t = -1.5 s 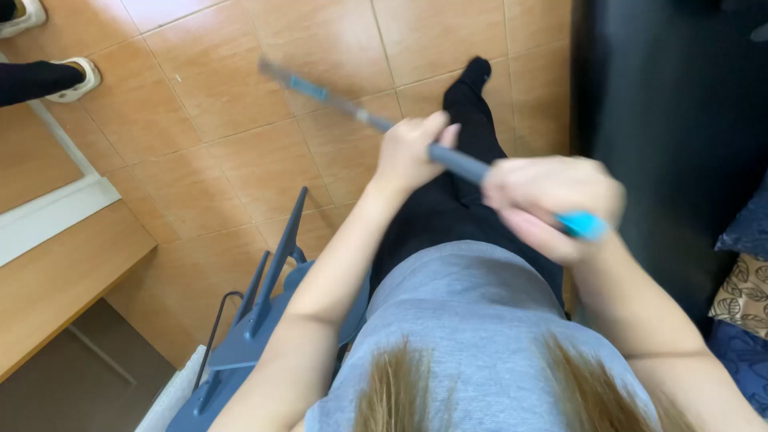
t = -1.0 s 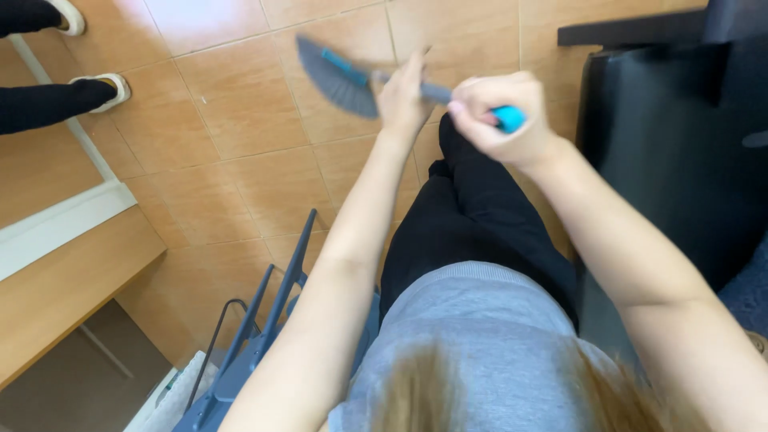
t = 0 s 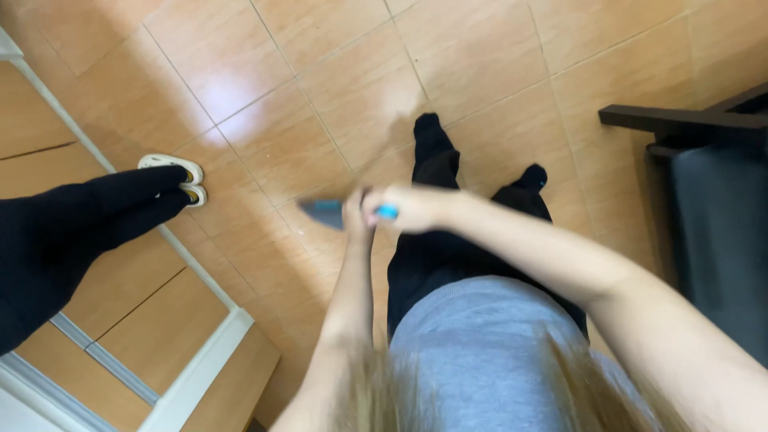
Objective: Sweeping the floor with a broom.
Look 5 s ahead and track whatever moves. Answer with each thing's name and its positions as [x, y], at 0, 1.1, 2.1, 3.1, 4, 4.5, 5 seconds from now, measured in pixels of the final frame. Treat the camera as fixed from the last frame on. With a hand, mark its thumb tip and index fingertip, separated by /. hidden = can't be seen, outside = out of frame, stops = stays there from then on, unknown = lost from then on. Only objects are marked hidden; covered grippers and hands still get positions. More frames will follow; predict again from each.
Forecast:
gray and turquoise broom: [346, 212] [614, 224] [655, 170] outside outside outside outside
left hand: [366, 193]/[371, 188] [631, 334]/[627, 321] [619, 271]/[636, 265] [627, 71]/[630, 59] outside outside outside
right hand: [372, 224]/[373, 223] [687, 404]/[698, 421] outside [734, 84]/[739, 117] outside outside unknown

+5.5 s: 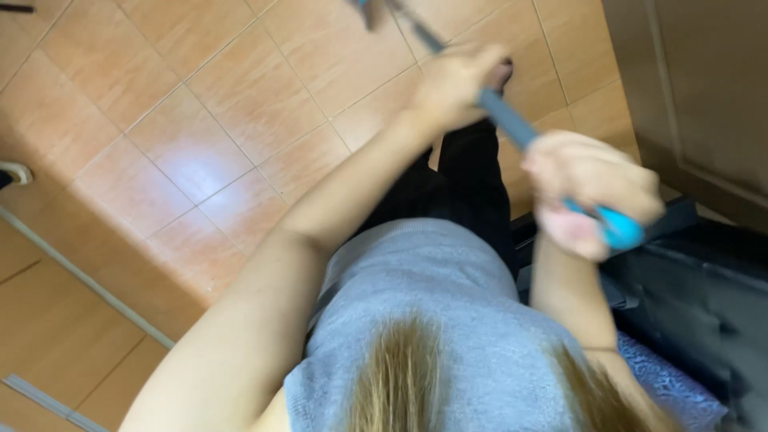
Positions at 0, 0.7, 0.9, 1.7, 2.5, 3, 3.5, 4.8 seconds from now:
gray and turquoise broom: [432, 42] outside outside outside outside outside hidden hidden
left hand: [501, 79]/[498, 66] outside outside outside outside outside unknown
right hand: [571, 210]/[580, 210] outside outside outside unknown

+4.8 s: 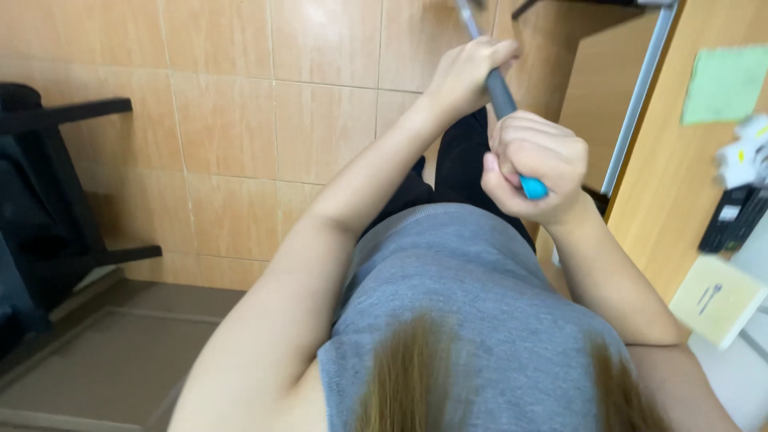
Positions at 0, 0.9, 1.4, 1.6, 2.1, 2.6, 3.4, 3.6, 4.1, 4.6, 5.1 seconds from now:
gray and turquoise broom: [473, 29] outside outside outside outside [142, 64] [211, 214] [154, 186] [74, 174] [171, 284] [148, 247]
left hand: [510, 64]/[510, 56] outside outside outside outside [175, 21]/[182, 31] [225, 193]/[224, 193] [162, 152]/[157, 152] [73, 124]/[77, 127] [191, 254]/[198, 261] [152, 208]/[149, 209]
right hand: [490, 151]/[528, 178] outside outside outside outside [151, 16]/outside [193, 196]/[180, 187] [121, 158]/[109, 148] [32, 142]/[21, 124] [161, 262]/[149, 254] [112, 232]/[106, 226]

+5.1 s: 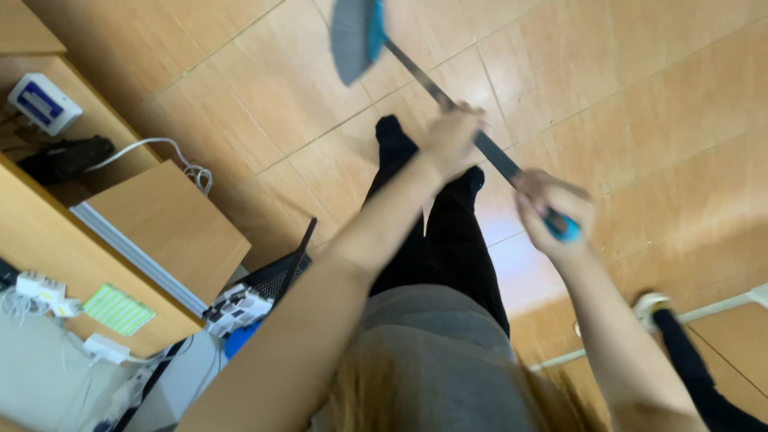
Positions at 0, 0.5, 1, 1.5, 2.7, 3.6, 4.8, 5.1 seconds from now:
gray and turquoise broom: [439, 96] [550, 108] outside outside outside outside outside [670, 119]
left hand: [484, 133]/[487, 125] [597, 195]/[594, 177] [322, 32]/[318, 11] [575, 19]/[581, 23] outside outside [727, 169]/[736, 164] [621, 169]/[605, 168]
right hand: [523, 189]/[541, 212] [651, 337]/[663, 363] [310, 56]/[350, 71] outside/[725, 14] outside outside outside [733, 230]/[752, 254]

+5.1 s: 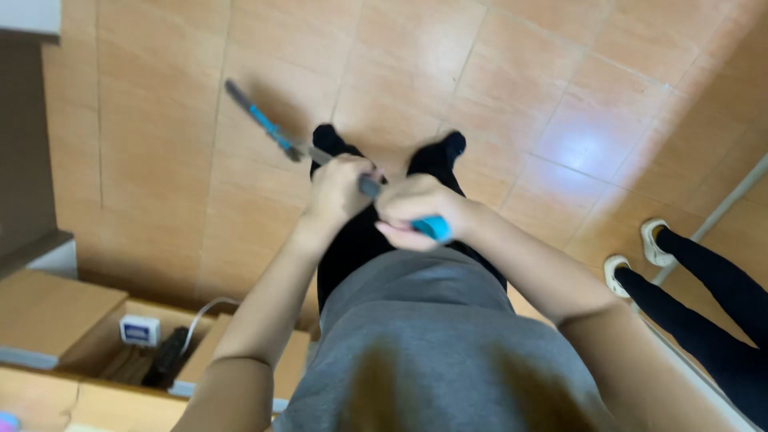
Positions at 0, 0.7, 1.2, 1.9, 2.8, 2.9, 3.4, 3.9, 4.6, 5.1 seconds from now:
gray and turquoise broom: [320, 157] [506, 106] [455, 282] [523, 220] [571, 326] [533, 348] [495, 267] outside outside outside
left hand: [380, 172]/[370, 180] [563, 114]/[550, 116] [539, 278]/[520, 284] [575, 201]/[570, 204] [614, 273]/[598, 283] [555, 294]/[546, 304] [504, 228]/[500, 234] [603, 1]/outside outside outside
right hand: [379, 224]/[413, 226] [560, 172]/[592, 184] outside [618, 287]/[639, 288] [703, 365]/[744, 358] [627, 378]/[649, 364] [582, 297]/[593, 280] [710, 43]/[746, 48] outside outside

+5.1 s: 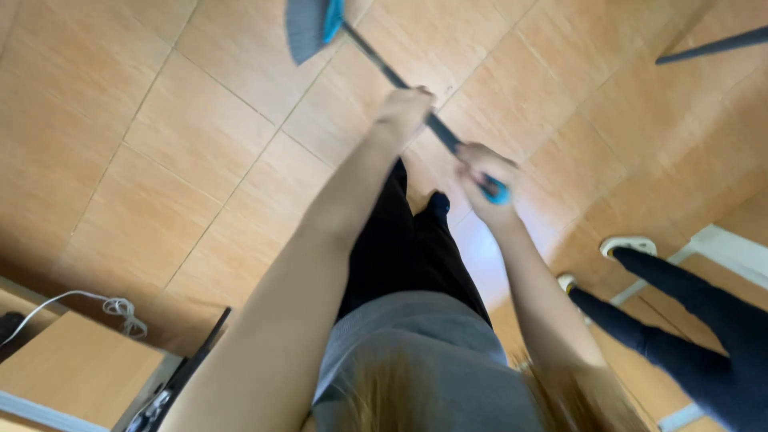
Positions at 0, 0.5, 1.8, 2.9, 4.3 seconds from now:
gray and turquoise broom: [395, 79] [490, 169] [597, 199] [441, 269] [485, 334]
left hand: [426, 103]/[426, 107] [512, 224]/[511, 223] [596, 215]/[610, 209] [452, 252]/[448, 247] [504, 306]/[490, 311]
right hand: [463, 164]/[477, 179] [567, 306]/[575, 334] [679, 283]/[696, 302] [493, 330]/[513, 327] [568, 396]/[590, 397]

